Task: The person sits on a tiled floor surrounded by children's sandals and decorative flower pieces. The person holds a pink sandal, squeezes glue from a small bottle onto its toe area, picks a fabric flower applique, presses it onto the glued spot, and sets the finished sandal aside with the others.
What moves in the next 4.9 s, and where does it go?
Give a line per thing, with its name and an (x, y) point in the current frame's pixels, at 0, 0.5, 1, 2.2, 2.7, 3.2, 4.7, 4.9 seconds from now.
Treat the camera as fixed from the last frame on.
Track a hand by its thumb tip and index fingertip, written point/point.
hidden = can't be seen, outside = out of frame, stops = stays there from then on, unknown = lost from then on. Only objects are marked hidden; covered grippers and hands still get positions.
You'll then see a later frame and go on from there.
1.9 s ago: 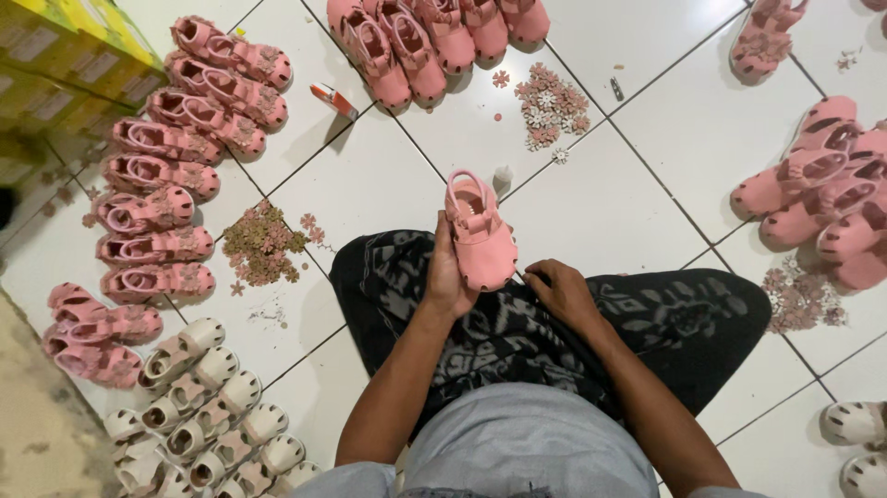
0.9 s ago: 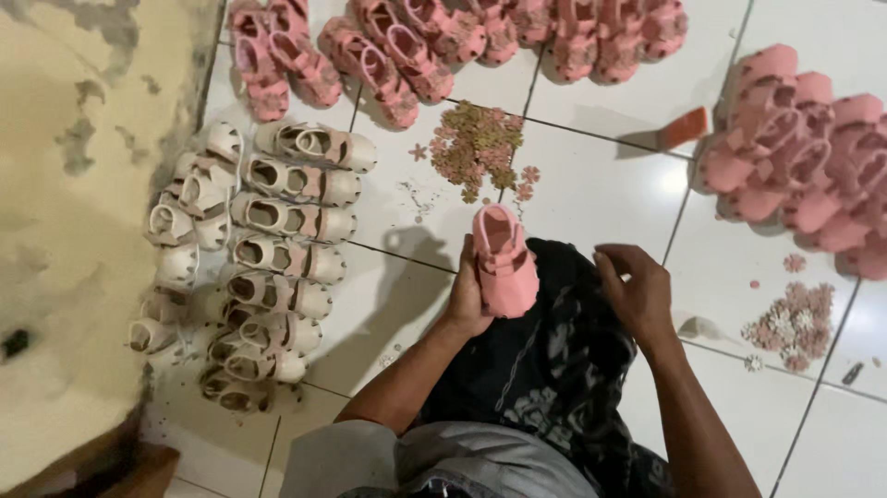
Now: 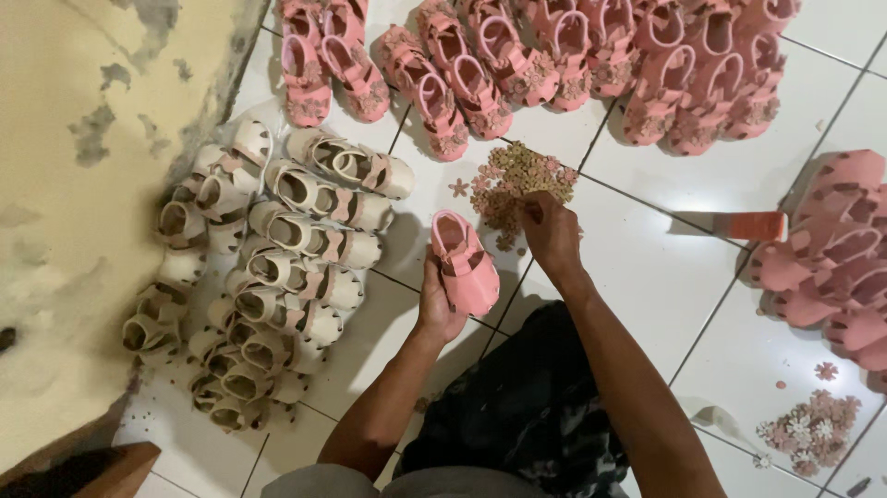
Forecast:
pink child's sandal: (464, 264) (486, 286) (580, 367) (674, 459) outside outside outside outside
dusty pink flower applique: hidden (543, 266) (602, 466) outside outside hidden outside outside
left hand: (429, 248)/(470, 244) (448, 266)/(490, 261) (536, 337)/(583, 329) (650, 425)/(695, 438) outside outside outside outside
right hand: (518, 208)/(526, 197) (557, 275)/(553, 267) (617, 481)/(614, 471) outside outside outside outside outside

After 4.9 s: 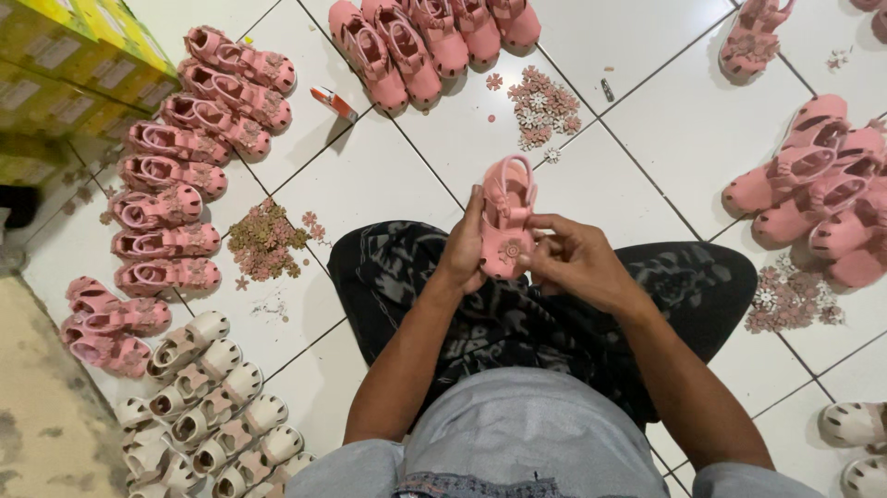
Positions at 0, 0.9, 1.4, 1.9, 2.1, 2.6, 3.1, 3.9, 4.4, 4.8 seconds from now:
pink child's sandal: (506, 220) (500, 227) (474, 198) (454, 213) (426, 226) (441, 228) (486, 230) (478, 236) stops
small white glue bottle: (495, 178) (495, 178) (495, 178) (495, 178) (495, 178) (535, 189) (613, 241) (588, 237) stops
dusty pink flower applique: (510, 250) (500, 260) (479, 249) (459, 239) (430, 250) (429, 257) (469, 262) (463, 269) stops
left hand: (473, 188)/(524, 198) (466, 191)/(506, 206) (436, 193)/(466, 170) (413, 191)/(466, 189) (389, 202)/(438, 200) (413, 210)/(445, 199) (457, 211)/(491, 207) (457, 218)/(483, 209) stops
right hand: (524, 255)/(518, 226) (502, 260)/(502, 249) (501, 244)/(523, 206) (556, 230)/(557, 224) (515, 206)/(532, 176) (515, 190)/(521, 180) (592, 244)/(600, 219) (553, 244)/(554, 219) stops

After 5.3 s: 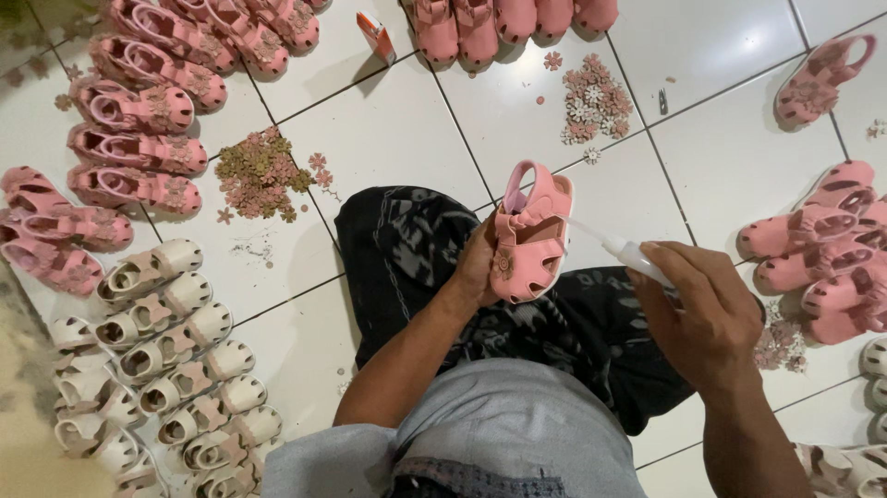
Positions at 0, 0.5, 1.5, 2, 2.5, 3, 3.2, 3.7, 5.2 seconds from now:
pink child's sandal: (529, 235) (528, 235) (518, 233) (438, 223) (478, 221) (530, 228) (530, 235) (556, 234) (370, 253)
small white glue bottle: (646, 263) (637, 261) (631, 261) (518, 165) (497, 153) stops
dusty pink flower applique: (504, 264) (503, 264) (491, 259) (495, 257) (499, 255) (503, 253) (503, 258) hidden (370, 288)
left hand: (504, 209)/(543, 205) (501, 213)/(540, 206) (491, 212)/(518, 209) (420, 209)/(440, 206) (461, 209)/(471, 208) (520, 211)/(540, 212) (522, 218)/(534, 223) (550, 215)/(566, 214) (348, 252)/(357, 226)
right hand: (633, 264)/(649, 245) (627, 264)/(642, 244) (624, 262)/(644, 239) (524, 158)/(534, 147) (548, 171)/(554, 159) (608, 248)/(604, 236) (600, 260)/(602, 247) (623, 288)/(624, 272) (412, 187)/(411, 175)

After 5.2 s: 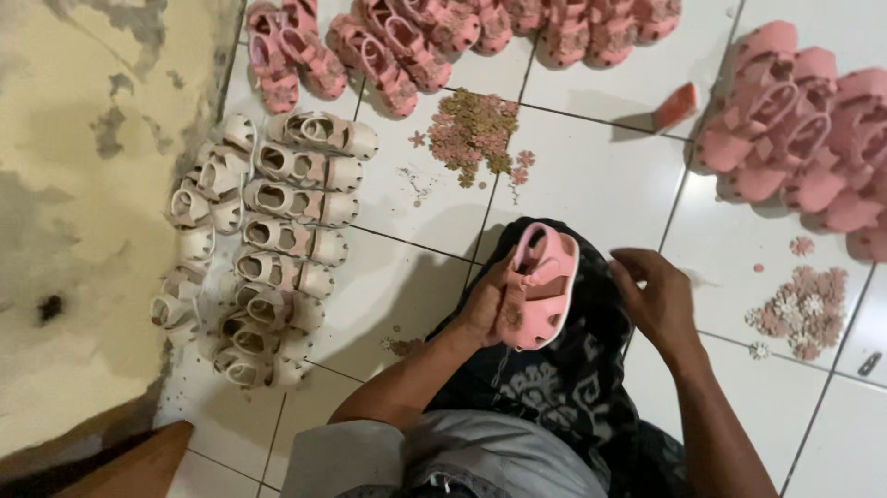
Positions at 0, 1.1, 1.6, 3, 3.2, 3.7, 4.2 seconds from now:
pink child's sandal: (536, 288) (425, 216) (476, 225) (596, 336) (595, 334) (614, 378) (645, 423)
dusty pink flower applique: (511, 314) hidden (453, 253) (559, 357) (560, 356) (572, 368) (608, 405)
dusty pink flower applique: hidden (468, 140) (533, 194) (641, 338) (639, 334) (646, 389) hidden
left hand: (522, 274)/(542, 256) (409, 204)/(424, 199) (468, 215)/(483, 203) (580, 291)/(610, 299) (582, 289)/(611, 300) (643, 336)/(646, 352) (697, 398)/(675, 416)
right hand: (615, 265)/(619, 252) (470, 134)/(472, 132) (542, 203)/(549, 179) (651, 347)/(648, 350) (648, 341)/(649, 350) (722, 441)/(742, 407) (686, 481)/(682, 459)

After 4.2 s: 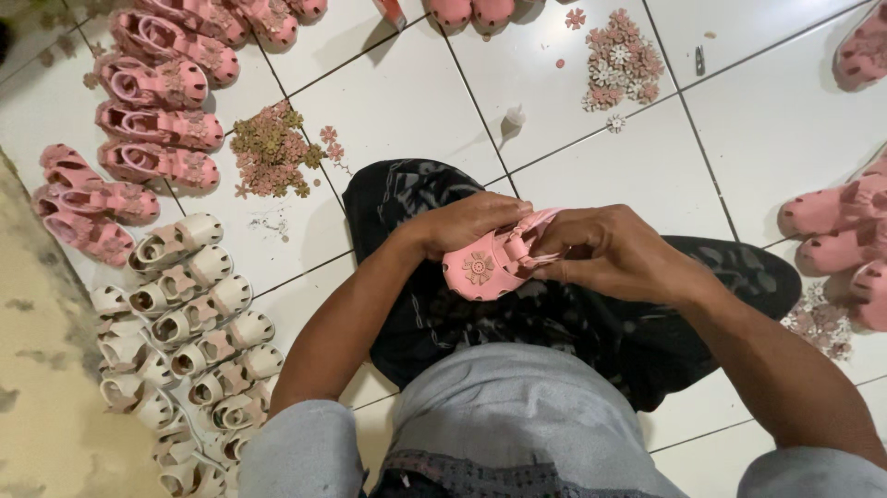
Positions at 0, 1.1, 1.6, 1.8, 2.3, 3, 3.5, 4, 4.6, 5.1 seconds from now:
pink child's sandal: (499, 257) (490, 254) (457, 178) (456, 165) (509, 159) (498, 201) (492, 194) (487, 189) stops
small white glue bottle: (511, 122) (511, 122) (514, 124) (541, 139) (587, 241) (560, 257) (641, 252) (642, 263) (633, 259) (632, 258)
dusty pink flower applique: (478, 267) (467, 263) (457, 209) (460, 193) (518, 192) (547, 216) (542, 199) (539, 190) stops
dusty pink flower applique: hidden hidden hidden (462, 132) (533, 117) (506, 157) (490, 142) (479, 136) stops
left hand: (525, 206)/(535, 231) (506, 209)/(518, 230) (419, 156)/(445, 152) (420, 161)/(440, 143) (478, 187)/(476, 126) (499, 242)/(506, 184) (488, 229)/(485, 166) (486, 227)/(475, 162) stops
right hand: (538, 275)/(532, 260) (533, 256)/(523, 236) (494, 112)/(507, 97) (517, 129)/(532, 126) (590, 250)/(571, 231) (565, 274)/(550, 260) (633, 266)/(630, 232) (633, 269)/(653, 245) (618, 262)/(636, 238) (617, 262)/(636, 236)

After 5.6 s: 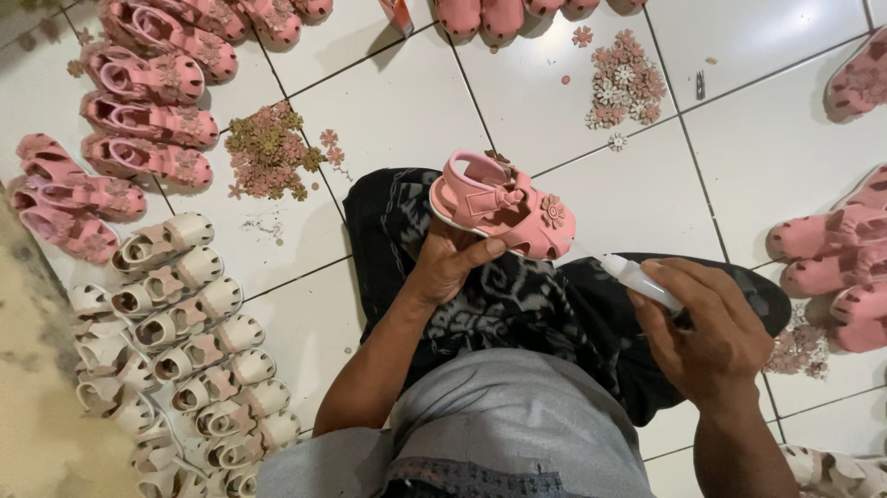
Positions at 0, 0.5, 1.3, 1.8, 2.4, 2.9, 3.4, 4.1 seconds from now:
pink child's sandal: (502, 208) (501, 208) (463, 207) (449, 200) (466, 189) (459, 168) (481, 167) (497, 160)
small white glue bottle: (642, 282) (637, 285) (604, 197) (522, 143) stops
dusty pink flower applique: (553, 212) (551, 213) (504, 204) (486, 198) (502, 190) (492, 167) (516, 170) (532, 165)
dusty pink flower applique: (498, 158) (496, 159) (449, 161) hidden hidden hidden (467, 131) (486, 124)
pile of pink and white flower appliques: (625, 80) (625, 80) (625, 80) (625, 80) (625, 80) (625, 80) (631, 54) (633, 11)
left hand: (501, 244)/(490, 178) (501, 247)/(491, 182) (464, 242)/(447, 183) (452, 234)/(432, 177) (465, 216)/(447, 169) (461, 189)/(439, 151) (481, 191)/(468, 151) (494, 182)/(482, 144)
right hand: (634, 284)/(655, 265) (633, 291)/(654, 268) (603, 206)/(613, 191) (530, 146)/(539, 125) (632, 12)/outside outside (586, 76)/(655, 45) (635, 52)/(650, 43)

